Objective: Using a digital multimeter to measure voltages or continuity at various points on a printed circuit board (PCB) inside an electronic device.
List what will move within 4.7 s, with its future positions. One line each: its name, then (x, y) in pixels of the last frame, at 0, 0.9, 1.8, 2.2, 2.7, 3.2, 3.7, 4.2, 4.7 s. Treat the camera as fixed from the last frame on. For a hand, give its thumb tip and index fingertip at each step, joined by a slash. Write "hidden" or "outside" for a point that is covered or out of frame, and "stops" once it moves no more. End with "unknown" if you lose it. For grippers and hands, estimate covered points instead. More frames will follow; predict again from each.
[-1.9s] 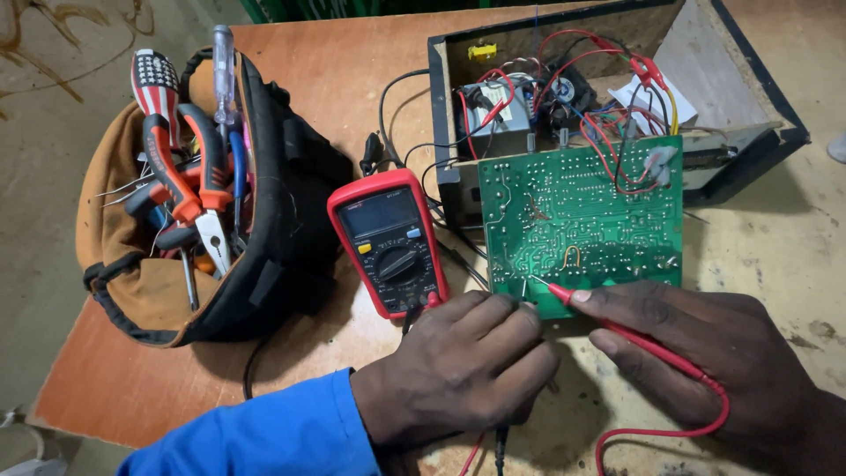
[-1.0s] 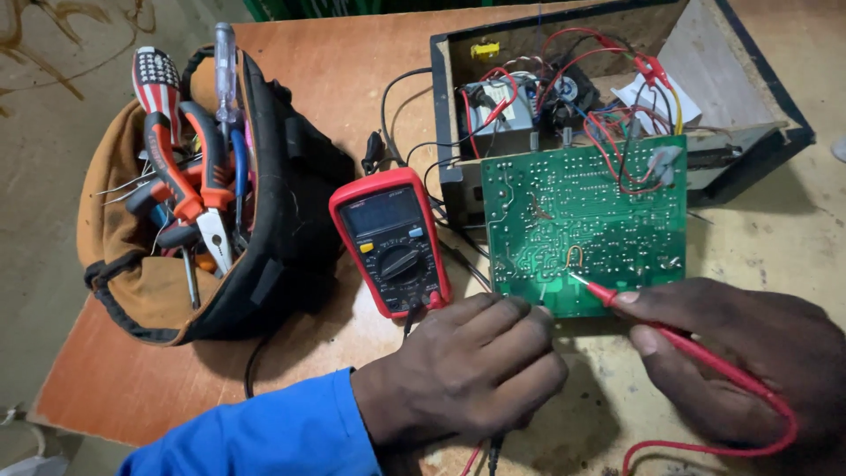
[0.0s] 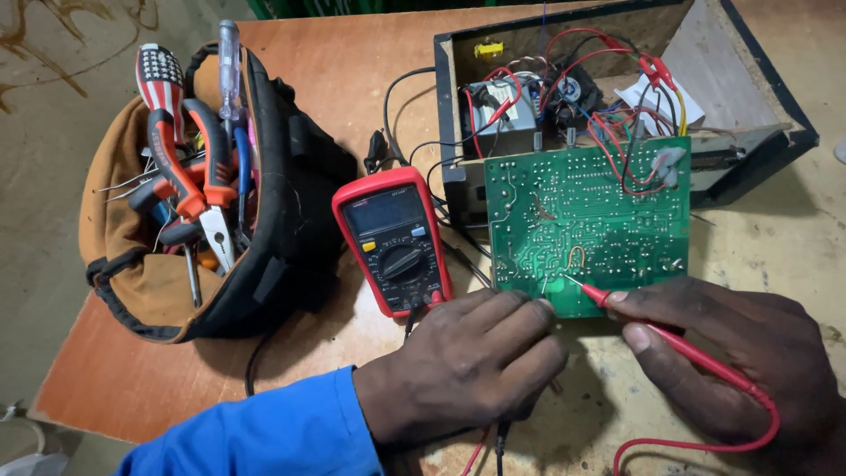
left hand: (556, 340)/(544, 348) (553, 344)/(548, 345) (549, 344)/(534, 348) (548, 347)/(542, 344) (551, 350)/(545, 346) stops
right hand: (628, 329)/(629, 311) (626, 335)/(627, 314) (625, 342)/(623, 329) (649, 328)/(631, 298) (640, 328)/(630, 305) stops

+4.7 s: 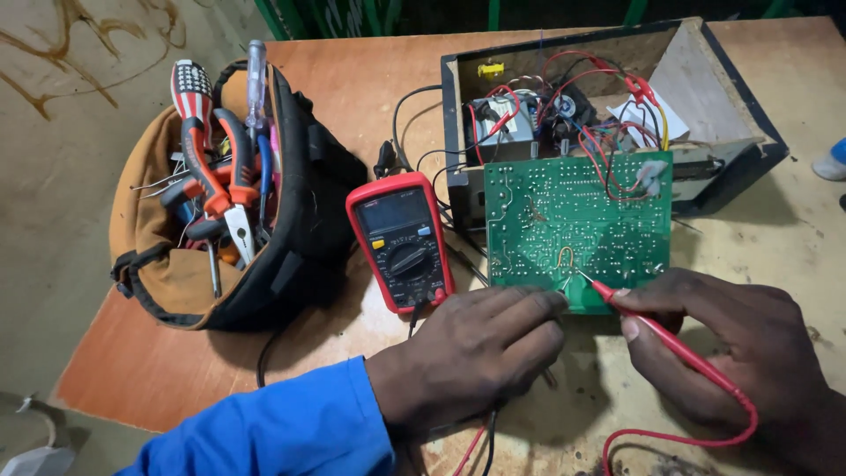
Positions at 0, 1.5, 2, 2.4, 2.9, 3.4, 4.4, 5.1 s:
red multimeter probe: (660, 335) (661, 337) (663, 337) (660, 339) (706, 329) (701, 341) (693, 345) (690, 346)
black multimeter probe: (530, 346) (533, 345) (533, 346) (535, 346) (539, 351) (552, 346) (555, 350) (553, 344)
left hand: (551, 338)/(548, 335) (555, 332)/(550, 331) (556, 329)/(550, 329) (557, 333)/(551, 330) (568, 346)/(561, 336) (571, 339)/(571, 329) (579, 356)/(570, 351) (576, 343)/(571, 338)
right hand: (631, 322)/(621, 302) (628, 326)/(621, 300) (628, 324)/(621, 302) (631, 322)/(620, 306) (678, 326)/(658, 291) (666, 334)/(653, 299) (656, 340)/(645, 302) (658, 337)/(639, 305)

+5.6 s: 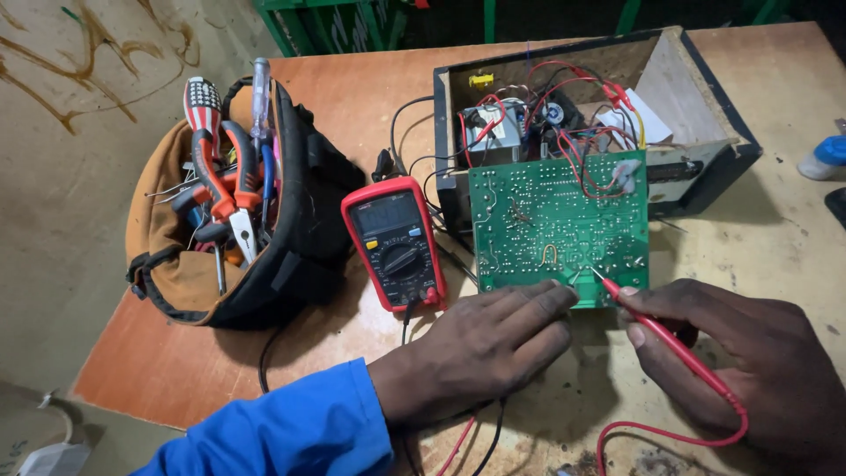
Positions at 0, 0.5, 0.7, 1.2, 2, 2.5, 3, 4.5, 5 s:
red multimeter probe: (669, 340) (708, 337) (703, 337) (699, 331) (696, 331) (695, 333) (695, 331) (720, 330) (725, 330)
black multimeter probe: (538, 338) (559, 340) (557, 335) (554, 331) (554, 330) (557, 333) (557, 332) (576, 327) (578, 325)
left hand: (559, 336)/(556, 331) (577, 330)/(579, 322) (577, 325)/(571, 319) (571, 330)/(573, 325) (571, 329)/(574, 323) (570, 341)/(579, 329) (574, 335)/(576, 330) (594, 326)/(601, 318) (590, 320)/(599, 319)
right hand: (635, 332)/(621, 300) (676, 330)/(653, 282) (666, 331)/(644, 287) (668, 328)/(646, 284) (666, 328)/(645, 284) (664, 330)/(644, 285) (664, 327)/(643, 280) (681, 315)/(673, 280) (683, 314)/(674, 281)

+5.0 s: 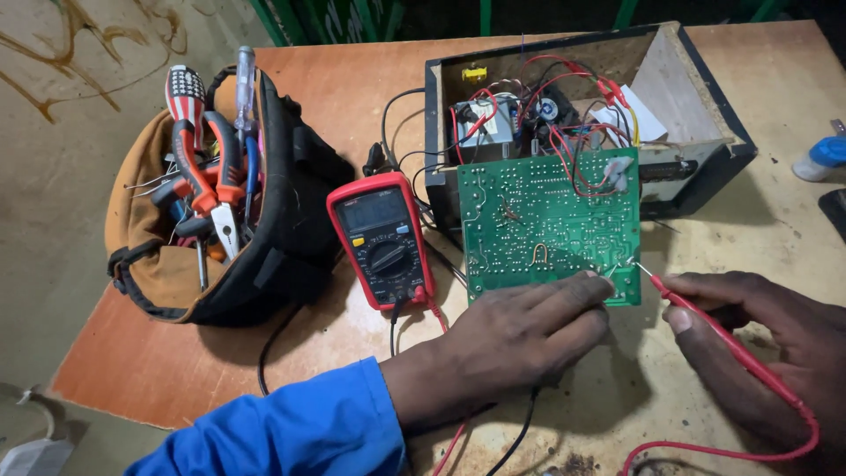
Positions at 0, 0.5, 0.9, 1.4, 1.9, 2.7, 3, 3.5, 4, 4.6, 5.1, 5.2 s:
red multimeter probe: (722, 335) (712, 332) (713, 329) (715, 330) (726, 318) (667, 289) (663, 278) (660, 306) (640, 283) (624, 289) (636, 296) (649, 295)
black multimeter probe: (572, 328) (571, 329) (572, 328) (572, 328) (542, 318) (487, 299) stops
left hand: (585, 323)/(594, 322) (589, 325)/(596, 323) (588, 321)/(595, 323) (589, 323)/(596, 322) (554, 332)/(573, 316) (491, 287)/(507, 276) (490, 296)/(509, 285) (487, 295)/(514, 281) (491, 290)/(513, 276) (494, 290)/(515, 280) (496, 292)/(512, 278) (495, 298)/(519, 278)
right hand: (680, 317)/(671, 284) (672, 316)/(663, 279) (673, 311)/(663, 275) (672, 313)/(660, 278) (681, 298)/(687, 268) (630, 286)/(620, 265) (644, 272)/(627, 254) (644, 314)/(620, 286) (621, 284)/(600, 257) (606, 299)/(585, 259) (610, 302)/(593, 265) (621, 305)/(611, 261)

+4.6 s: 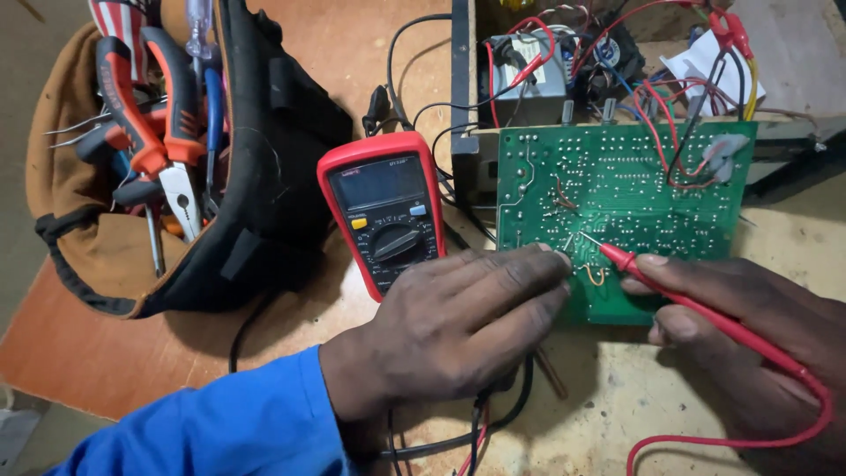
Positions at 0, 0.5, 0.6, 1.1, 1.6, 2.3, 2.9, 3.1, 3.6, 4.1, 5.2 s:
red multimeter probe: (701, 309) (715, 318) (736, 321) (750, 303) (742, 307) (740, 309) (748, 335) (747, 334) (735, 339) stops
left hand: (539, 310)/(564, 293) (543, 316)/(562, 294) (545, 329)/(574, 295) (558, 309)/(609, 278) (575, 306)/(622, 274) (572, 306)/(618, 276) (568, 334)/(612, 301) (571, 330)/(612, 301) (566, 327)/(608, 297) stops
right hand: (675, 319)/(647, 263) (678, 322)/(658, 271) (693, 328)/(687, 271) (701, 301)/(700, 247) (698, 305)/(686, 252) (698, 307)/(684, 254) (680, 315)/(688, 283) (679, 321)/(687, 282) (679, 329)/(672, 281) (671, 327)/(673, 291) (670, 328)/(677, 286)

